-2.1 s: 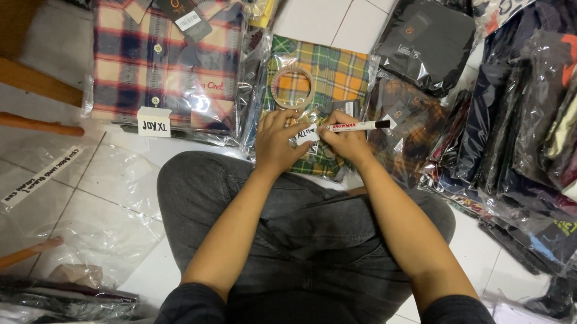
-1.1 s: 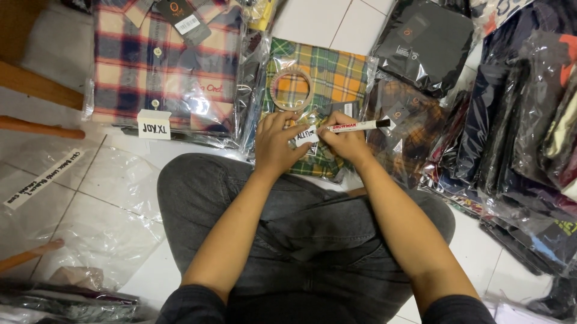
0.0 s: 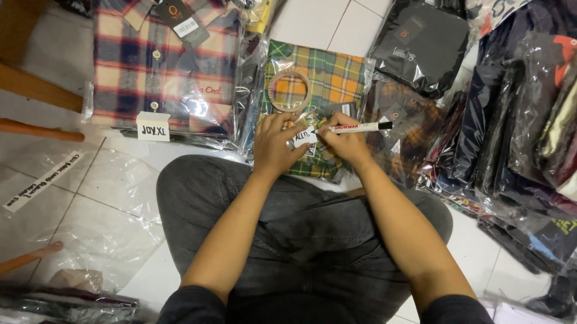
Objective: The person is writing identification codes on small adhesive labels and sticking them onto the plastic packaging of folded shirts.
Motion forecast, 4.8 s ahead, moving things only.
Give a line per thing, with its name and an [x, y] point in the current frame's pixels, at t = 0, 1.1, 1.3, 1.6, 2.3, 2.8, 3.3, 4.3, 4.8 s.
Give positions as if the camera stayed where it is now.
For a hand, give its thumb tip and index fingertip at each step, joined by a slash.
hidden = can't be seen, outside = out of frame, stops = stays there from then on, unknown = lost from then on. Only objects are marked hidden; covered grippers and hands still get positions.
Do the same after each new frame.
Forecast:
white marker pen: [352, 128] [353, 126] [351, 127] [352, 126] [353, 126] [357, 132] [357, 134] [344, 132] [341, 134]
black marker cap: [386, 125] [385, 121] [382, 122] [383, 120] [382, 120] [390, 131] [389, 129] [375, 131] [371, 129]

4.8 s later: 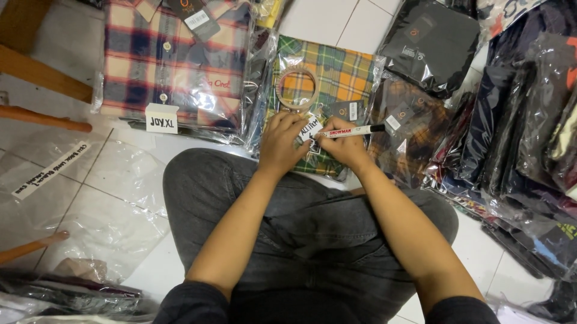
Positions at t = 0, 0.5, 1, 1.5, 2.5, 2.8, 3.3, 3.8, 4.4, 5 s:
white marker pen: [347, 132] [348, 132] [351, 130] [354, 130] [363, 127] [404, 127] [364, 137] [365, 131] [374, 143] [359, 144]
black marker cap: [378, 128] [379, 129] [383, 127] [385, 127] [395, 124] [373, 139] [332, 167] [326, 159] [295, 128] [316, 147]
left hand: [308, 141]/[307, 122] [308, 141]/[307, 122] [309, 142]/[307, 123] [309, 142]/[307, 123] [308, 143]/[307, 121] [311, 144]/[309, 122] [323, 158]/[326, 150] [317, 149]/[317, 167] [291, 132]/[292, 122] [317, 152]/[315, 142]
right hand: [319, 138]/[323, 136] [320, 137]/[325, 135] [321, 136]/[328, 134] [324, 137]/[332, 135] [329, 132]/[335, 132] [373, 105]/[372, 98] [346, 129]/[366, 125] [352, 122]/[361, 125] [358, 131]/[356, 133] [331, 139]/[332, 143]

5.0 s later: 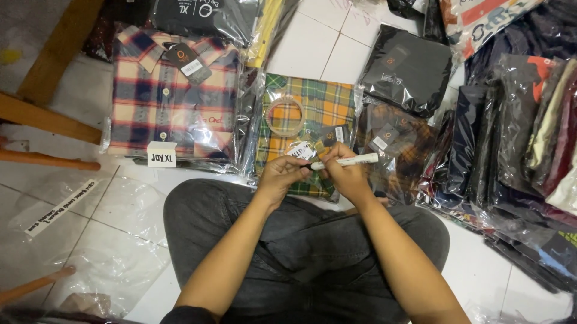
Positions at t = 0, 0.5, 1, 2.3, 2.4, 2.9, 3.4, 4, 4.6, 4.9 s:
white marker pen: [345, 161] [340, 156] [469, 206] hidden hidden hidden hidden hidden hidden hidden
roll of masking tape: [285, 115] [285, 115] [281, 121] [309, 174] [310, 175] [306, 174] [304, 175] [303, 176] [291, 195] [291, 195]
left hand: [308, 171]/[305, 162] [313, 176]/[310, 166] [281, 146]/[281, 130] [289, 159]/[295, 157] [283, 148]/[300, 155] [294, 163]/[306, 159] [290, 154]/[300, 160] [294, 157]/[300, 164] [280, 178]/[285, 181] [279, 178]/[284, 181]
right hand: [319, 158]/[321, 162] [319, 160]/[326, 164] [450, 203]/[462, 215] [318, 199]/[318, 191] [313, 200]/[312, 190] [313, 196]/[312, 184] [307, 199]/[312, 168] [308, 191]/[306, 173] [299, 195]/[296, 186] [298, 195]/[296, 189]

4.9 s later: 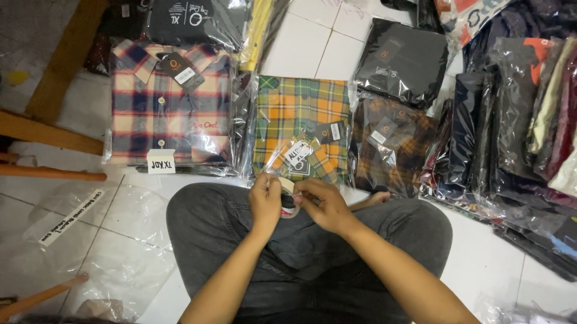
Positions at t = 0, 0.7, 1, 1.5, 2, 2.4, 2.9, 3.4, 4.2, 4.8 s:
left hand: [276, 182]/[281, 184] [276, 175]/[281, 181] [277, 176]/[280, 181] [280, 178]/[282, 179] [277, 176]/[282, 180] [277, 174]/[283, 180] [284, 181]/[289, 183] [281, 179]/[287, 182] [285, 177]/[294, 188] [282, 171]/[294, 190]
right hand: [294, 197]/[291, 191] [298, 197]/[297, 188] [298, 195]/[292, 190] [299, 193]/[293, 189] [297, 194]/[290, 190] [299, 194]/[293, 190] [305, 188]/[298, 196] [301, 195]/[299, 198] [304, 190]/[307, 198] [297, 211]/[302, 181]

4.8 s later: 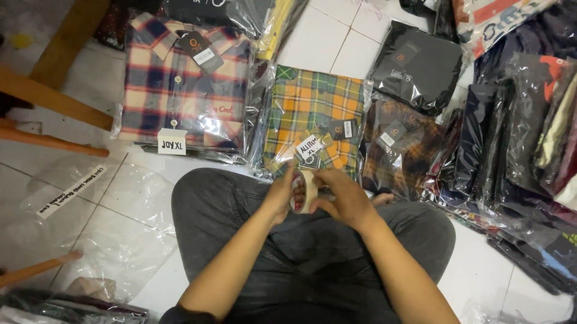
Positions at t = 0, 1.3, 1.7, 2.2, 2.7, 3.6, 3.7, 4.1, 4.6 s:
small white handwritten label: [309, 147] [309, 147] [309, 147] [309, 147] [309, 147] [385, 93] [380, 98] [385, 124] [319, 152]
roll of masking tape: [304, 191] [314, 173] [306, 174] [318, 181] [330, 188] [287, 133] [281, 135] stops
left hand: [291, 162]/[302, 182] [324, 191]/[322, 187] [316, 182]/[310, 190] [316, 178]/[319, 189] [323, 175]/[326, 190] [301, 148]/[298, 146] [297, 148]/[293, 142] [294, 147]/[292, 140] [314, 165]/[305, 141]
right hand: [308, 202]/[316, 172] [327, 178]/[329, 179] [323, 179]/[320, 179] [325, 175]/[329, 181] [340, 178]/[343, 187] [364, 128]/[385, 92] [362, 132]/[380, 98] [387, 125]/[413, 101] [320, 155]/[345, 126]

